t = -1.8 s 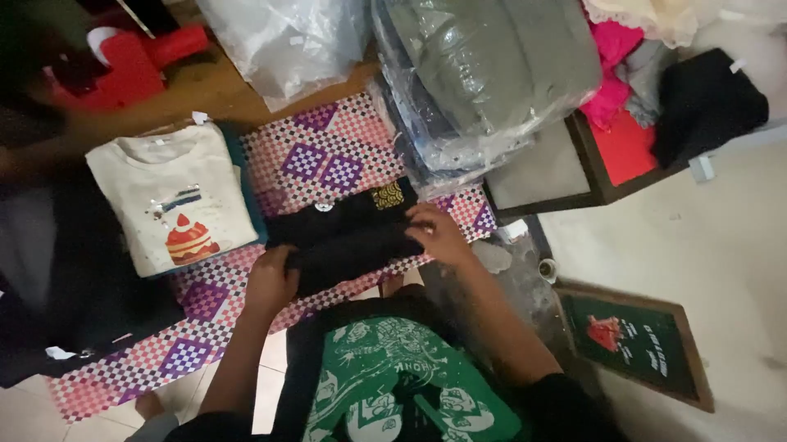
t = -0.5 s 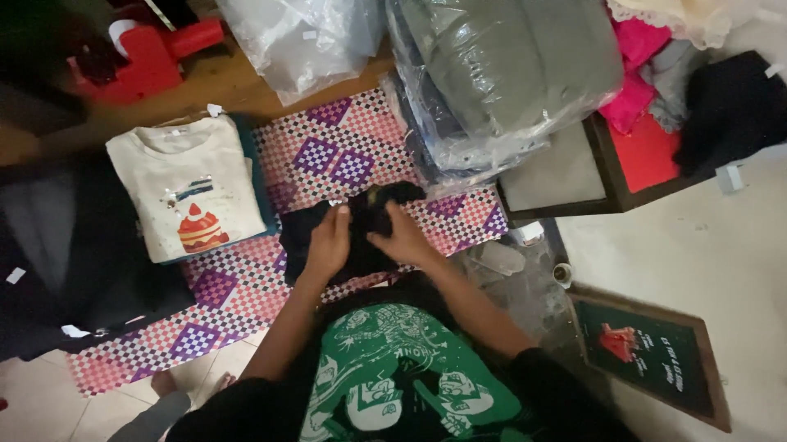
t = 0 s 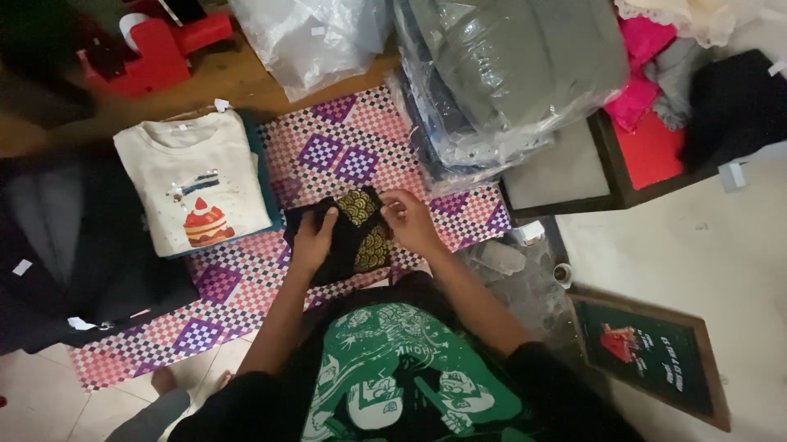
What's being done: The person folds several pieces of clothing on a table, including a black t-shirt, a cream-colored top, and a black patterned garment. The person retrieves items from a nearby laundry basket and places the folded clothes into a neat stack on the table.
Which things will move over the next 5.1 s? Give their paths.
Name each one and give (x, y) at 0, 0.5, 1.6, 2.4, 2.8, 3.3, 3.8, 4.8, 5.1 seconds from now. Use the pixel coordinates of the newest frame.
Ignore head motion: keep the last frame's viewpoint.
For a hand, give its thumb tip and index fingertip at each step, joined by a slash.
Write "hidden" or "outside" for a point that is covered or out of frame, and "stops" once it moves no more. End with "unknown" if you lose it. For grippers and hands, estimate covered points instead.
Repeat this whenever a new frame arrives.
black garment with gold pattern and tassel: (342, 236) (343, 234) (376, 197) (365, 201) (357, 194) (319, 189) (197, 179) hidden hidden
left hand: (336, 208)/(317, 210) (319, 210)/(302, 202) (341, 226)/(332, 222) (340, 206)/(336, 202) (334, 203)/(311, 197) (291, 192)/(290, 194) (170, 220)/(139, 203) (549, 187)/(552, 188) (701, 90)/(695, 62)
right hand: (382, 208)/(380, 193) (382, 217)/(391, 199) (413, 219)/(417, 199) (391, 197)/(393, 196) (381, 195)/(396, 181) (326, 172)/(345, 174) (230, 190)/(255, 168) (597, 179)/(592, 174) (724, 90)/(722, 83)

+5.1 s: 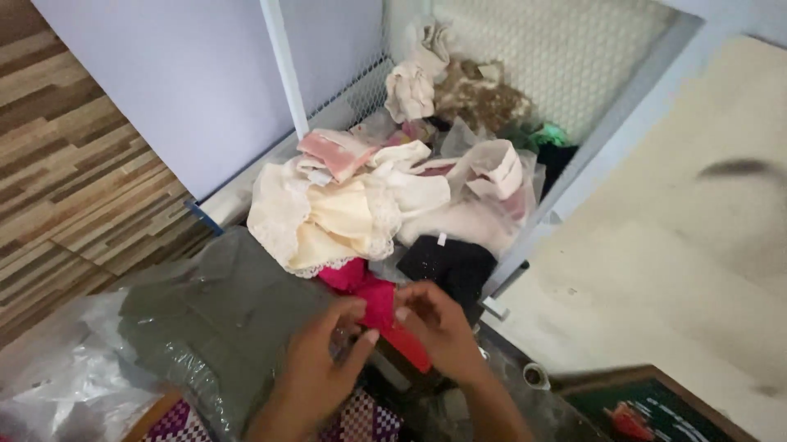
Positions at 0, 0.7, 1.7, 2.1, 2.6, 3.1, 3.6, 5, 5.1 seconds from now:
cream t-shirt with whale drawing: (409, 91) (409, 91) (366, 101) (297, 232) outside outside outside outside outside
left hand: (371, 333)/(364, 305) (392, 163)/(396, 140) (348, 97)/(362, 117) (227, 217)/(266, 213) outside outside outside outside outside
right hand: (399, 310)/(397, 303) (395, 173)/(395, 160) (362, 137)/(360, 139) (338, 250)/(352, 208) outside/(274, 438) outside outside outside outside

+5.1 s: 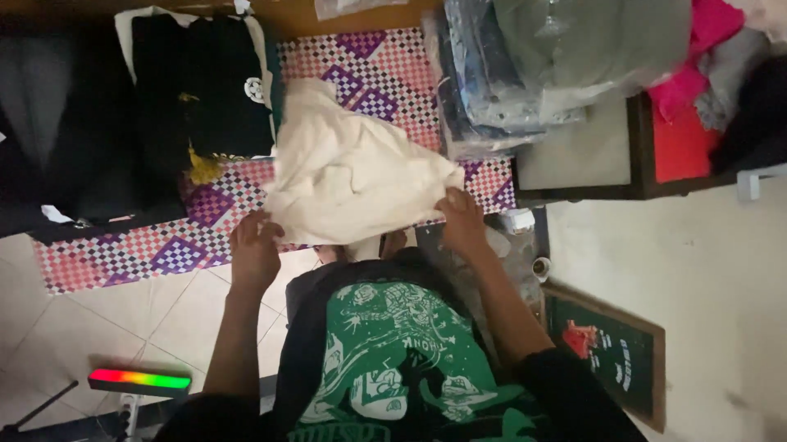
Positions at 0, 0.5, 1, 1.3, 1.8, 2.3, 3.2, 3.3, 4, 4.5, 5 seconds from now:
cream t-shirt with whale drawing: (354, 178) (358, 176) (359, 176) (357, 178) (358, 182) (360, 184) (358, 182) (357, 178) (359, 142) (359, 158) (354, 153)
left hand: (266, 242)/(278, 237) (311, 228)/(301, 206) (315, 195)/(313, 168) (308, 197)/(308, 193) (284, 231)/(272, 220) (274, 223)/(264, 226) (287, 257)/(270, 249) (293, 235)/(282, 228) (338, 151)/(324, 121) (339, 230)/(322, 191) (310, 212)/(300, 184)
right hand: (442, 242)/(439, 211) (453, 193)/(470, 168) (428, 195)/(429, 186) (438, 200)/(439, 192) (458, 192)/(463, 189) (470, 194)/(469, 202) (456, 211)/(469, 209) (455, 205)/(463, 199) (391, 152)/(397, 122) (424, 219)/(433, 184) (401, 196)/(405, 180)

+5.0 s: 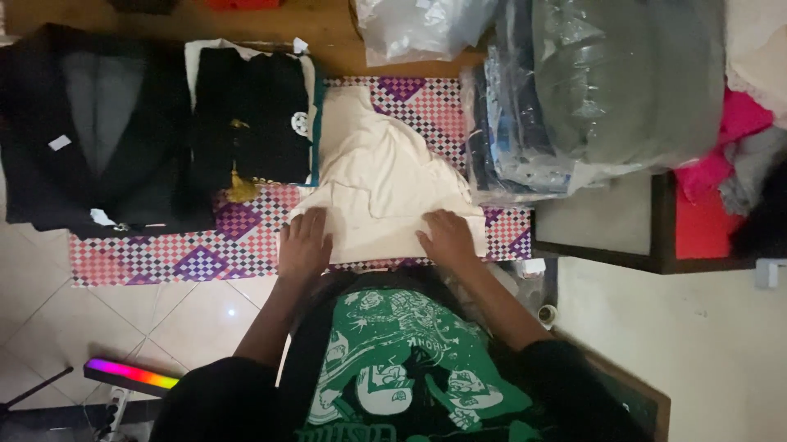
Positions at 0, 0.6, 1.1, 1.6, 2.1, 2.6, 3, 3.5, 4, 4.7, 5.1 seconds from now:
cream t-shirt with whale drawing: (379, 187) (382, 188) (393, 208) (386, 219) (381, 227) (381, 237) stops
left hand: (329, 238)/(324, 210) (356, 147)/(341, 116) (338, 175)/(341, 164) (312, 231)/(318, 216) (308, 256)/(301, 253) (321, 229)/(296, 222) (305, 218)/(302, 217) (292, 219)/(280, 190) (303, 223)/(272, 198) (298, 240)/(286, 215) (352, 256)/(352, 224)
right hand: (418, 233)/(424, 217) (434, 170)/(428, 151) (461, 206)/(456, 195) (460, 246)/(462, 227) (452, 256)/(460, 247) (444, 244)/(463, 240) (469, 217)/(477, 218) (475, 211)/(483, 203) (472, 226)/(491, 212) (474, 257)/(493, 253) (458, 259)/(480, 254)

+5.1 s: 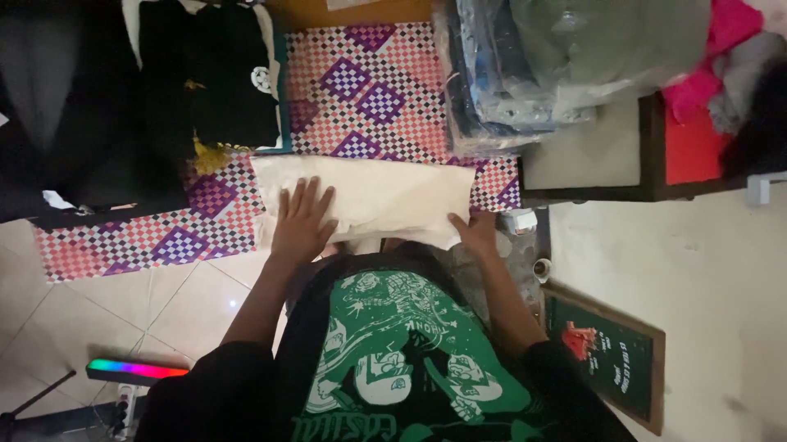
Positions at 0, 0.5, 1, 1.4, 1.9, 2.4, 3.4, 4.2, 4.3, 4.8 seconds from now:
cream t-shirt with whale drawing: (365, 200) (373, 187) (353, 185) (337, 188) (335, 187) (361, 151) (230, 59) (200, 69) (192, 65) (192, 65)
left hand: (337, 221)/(333, 188) (348, 210)/(343, 176) (321, 190)/(327, 175) (316, 194)/(299, 179) (335, 177)/(330, 178) (303, 132)/(343, 125) (112, 49)/(114, 24) (203, 131)/(172, 79) (254, 148)/(250, 109) (415, 168)/(421, 153)
right hand: (446, 213)/(469, 208) (470, 184)/(477, 176) (387, 196)/(395, 169) (342, 194)/(363, 159) (356, 185)/(364, 163) (381, 206)/(379, 197) (222, 61)/(248, 40) (258, 129)/(277, 110) (280, 137)/(294, 116) (478, 163)/(469, 156)

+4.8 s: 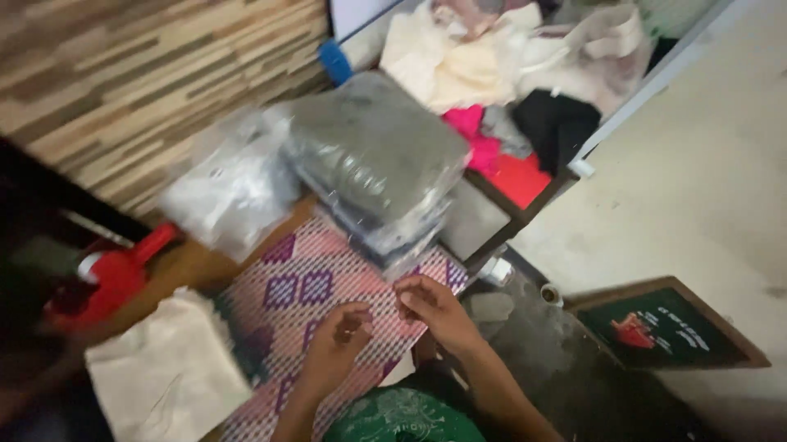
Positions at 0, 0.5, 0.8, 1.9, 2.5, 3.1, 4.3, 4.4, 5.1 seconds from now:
cream and white dress with lace hem: (453, 64) (453, 64) (453, 64) (460, 34) outside (431, 112) (348, 348) (346, 361) (330, 358)
left hand: (368, 325)/(367, 309) (506, 197)/(504, 168) (515, 109)/(517, 81) outside outside (407, 114)/(410, 126) (334, 379)/(333, 398) (329, 388)/(332, 411) (325, 424)/(305, 412)
right hand: (403, 293)/(395, 292) (511, 167)/(505, 163) (535, 79)/(542, 60) (530, 21)/outside (523, 29)/outside (477, 142)/(525, 104) (379, 310)/(397, 303) (376, 316)/(408, 307) (392, 339)/(381, 315)

